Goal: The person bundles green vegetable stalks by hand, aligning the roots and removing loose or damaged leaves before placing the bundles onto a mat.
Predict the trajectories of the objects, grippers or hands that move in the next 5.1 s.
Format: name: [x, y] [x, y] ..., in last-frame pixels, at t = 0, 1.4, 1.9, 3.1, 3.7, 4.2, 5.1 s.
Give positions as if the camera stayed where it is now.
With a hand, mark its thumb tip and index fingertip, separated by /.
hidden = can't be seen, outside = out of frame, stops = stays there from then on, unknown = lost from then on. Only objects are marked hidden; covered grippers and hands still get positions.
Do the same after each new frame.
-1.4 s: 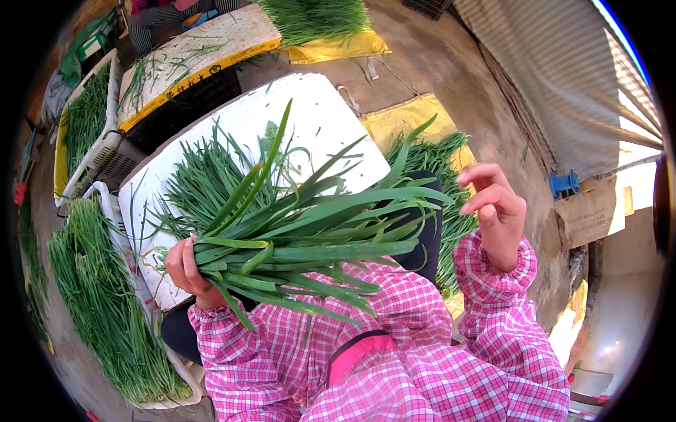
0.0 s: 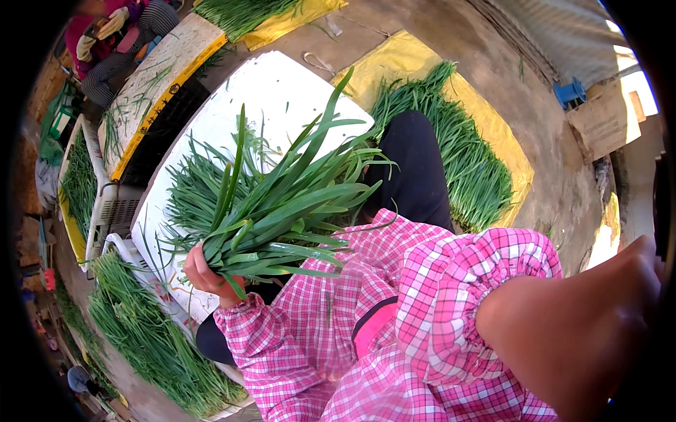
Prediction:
bunch of green chives: [269, 216] hidden [270, 212] [277, 217] [277, 207] stops
right hand: [583, 385]/[562, 390] [562, 410]/[548, 406] [565, 408]/[553, 405] [329, 242]/[314, 233] [344, 212]/[329, 203] [332, 241]/[315, 228] [339, 266]/[312, 254]

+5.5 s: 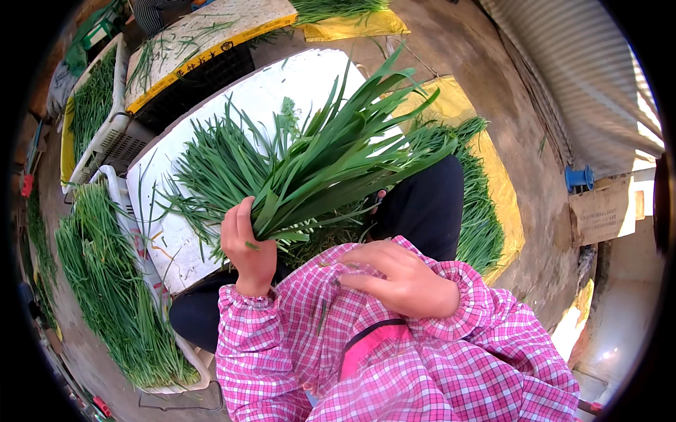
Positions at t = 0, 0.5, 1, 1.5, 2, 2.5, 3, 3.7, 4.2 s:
bunch of green chives: [322, 174] [341, 178] [340, 180] [341, 180] [336, 175] [331, 193] [321, 188] [297, 159] [324, 213]
left hand: [261, 218]/[251, 197] [292, 229]/[285, 206] [296, 232]/[289, 207] [290, 231]/[286, 206] [281, 228]/[279, 203] [300, 222]/[296, 204] [288, 221]/[283, 203] [274, 227]/[255, 208] [259, 229]/[240, 219]
right hand: [360, 285]/[351, 275] [388, 187]/[390, 172] [373, 183]/[377, 155] [364, 194]/[370, 166] [349, 195]/[349, 183] [363, 186]/[369, 182] [431, 151]/[435, 146] [399, 293]/[388, 288] [418, 238]/[400, 229]

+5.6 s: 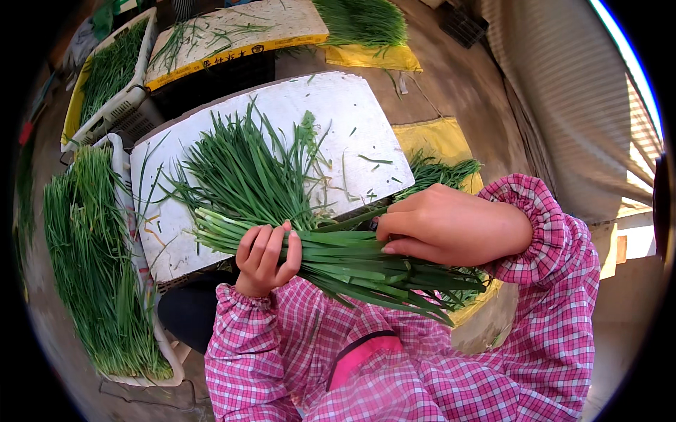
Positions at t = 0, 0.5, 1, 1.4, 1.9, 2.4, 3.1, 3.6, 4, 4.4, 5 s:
bunch of green chives: [338, 256] [347, 252] [344, 247] [345, 246] [344, 248] [343, 246] [339, 246] [341, 245] [343, 244] [345, 246] [352, 254]
left hand: [285, 226]/[295, 234] [296, 226]/[308, 232] [299, 226]/[311, 227] [302, 226]/[314, 226] [307, 230]/[314, 228] [297, 227]/[303, 221] [284, 218]/[291, 223] unknown
right hand: [396, 252]/[394, 240] [423, 230]/[396, 231] [403, 272]/[397, 256] [398, 257]/[399, 249] [432, 254]/[423, 239] [417, 266]/[416, 256] [441, 252]/[438, 242] [381, 251]/[378, 236] [385, 239]/[382, 232] [389, 234]/[385, 228] [398, 240]/[393, 235]

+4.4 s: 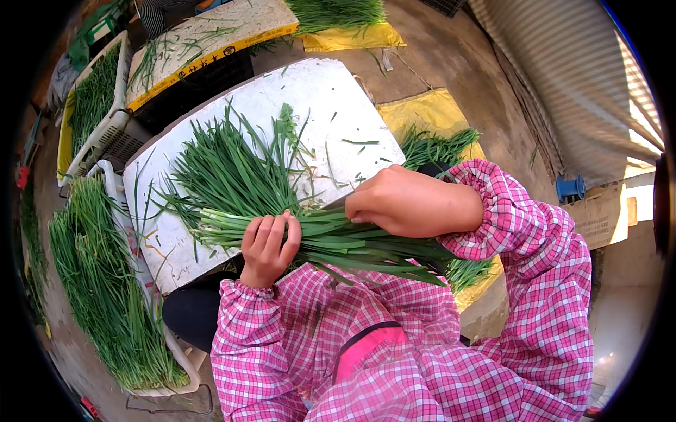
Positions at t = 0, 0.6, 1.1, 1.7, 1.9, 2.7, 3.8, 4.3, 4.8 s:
bunch of green chives: [330, 237] [338, 245] [317, 273] [317, 272] [315, 270] [324, 258] [315, 245] [303, 218] [305, 221]
left hand: [286, 218]/[293, 218] [296, 225]/[304, 222] [239, 229]/[239, 244] [227, 229]/[225, 242] [227, 229]/[226, 242] [252, 224]/[258, 234] [249, 219]/[252, 223] [231, 221]/[207, 216] [230, 220]/[209, 216]
right hand: [368, 221]/[364, 215] [378, 227]/[370, 222] [535, 233]/[522, 228] [419, 253]/[412, 227] [414, 241]/[405, 225] [441, 225]/[440, 195] [435, 216]/[424, 204] [439, 249]/[438, 237] [410, 231]/[401, 218]

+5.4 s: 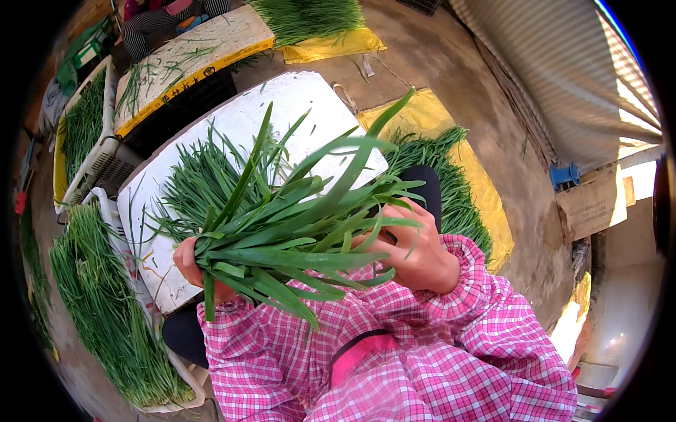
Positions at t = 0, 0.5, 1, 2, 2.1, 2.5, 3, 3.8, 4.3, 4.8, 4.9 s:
bunch of green chives: [283, 234] [290, 236] [292, 235] [324, 193] [325, 192] [309, 184] [242, 170] [317, 178] [286, 184] [291, 188] [292, 188]
left hand: [220, 241]/[197, 238] [221, 241]/[197, 238] [220, 240]/[199, 235] [276, 242]/[267, 223] [277, 240]/[270, 221] [287, 241]/[278, 223] [264, 229]/[251, 225] [311, 249]/[291, 224] [306, 263]/[291, 216] [291, 252]/[292, 221] [289, 250]/[291, 216]
right hand: [368, 244]/[362, 240] [366, 243]/[370, 219] [362, 259]/[344, 241] [375, 183]/[383, 162] [374, 177]/[383, 157] [432, 118]/[440, 112] [341, 269]/[327, 267] [295, 203]/[298, 188] [272, 214]/[273, 191] [298, 213]/[297, 193] [300, 215]/[300, 193]

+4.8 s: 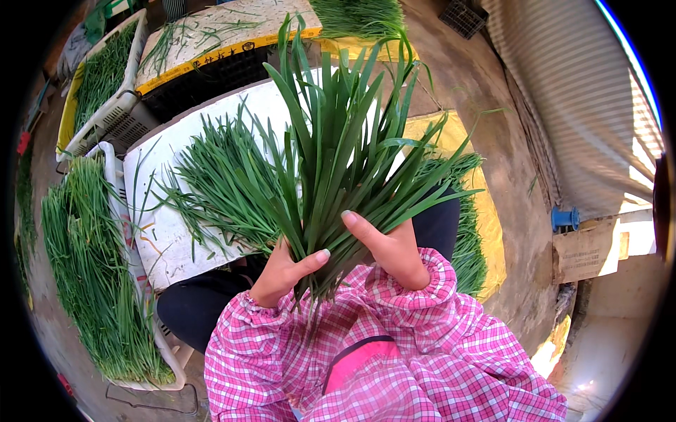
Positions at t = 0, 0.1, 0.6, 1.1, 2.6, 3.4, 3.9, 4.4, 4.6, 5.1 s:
bunch of green chives: [338, 188] [340, 188] [344, 193] [349, 194] [241, 188] [230, 172] [414, 171] [468, 158] [490, 176] [485, 184]
left hand: [325, 253]/[326, 220] [325, 251]/[325, 215] [322, 240]/[321, 218] [321, 235]/[321, 220] [262, 218]/[264, 187] [303, 212]/[295, 202] [386, 180]/[386, 162] [414, 198]/[416, 164] [436, 264]/[429, 183] [431, 274]/[416, 214]
right hand: [347, 216]/[347, 195] [348, 219]/[351, 196] [356, 223]/[361, 197] [365, 225]/[367, 201] [379, 212]/[359, 210] [367, 199]/[349, 193] [377, 201]/[374, 154] [419, 175]/[415, 165] [470, 177]/[467, 177] [464, 211]/[449, 203]

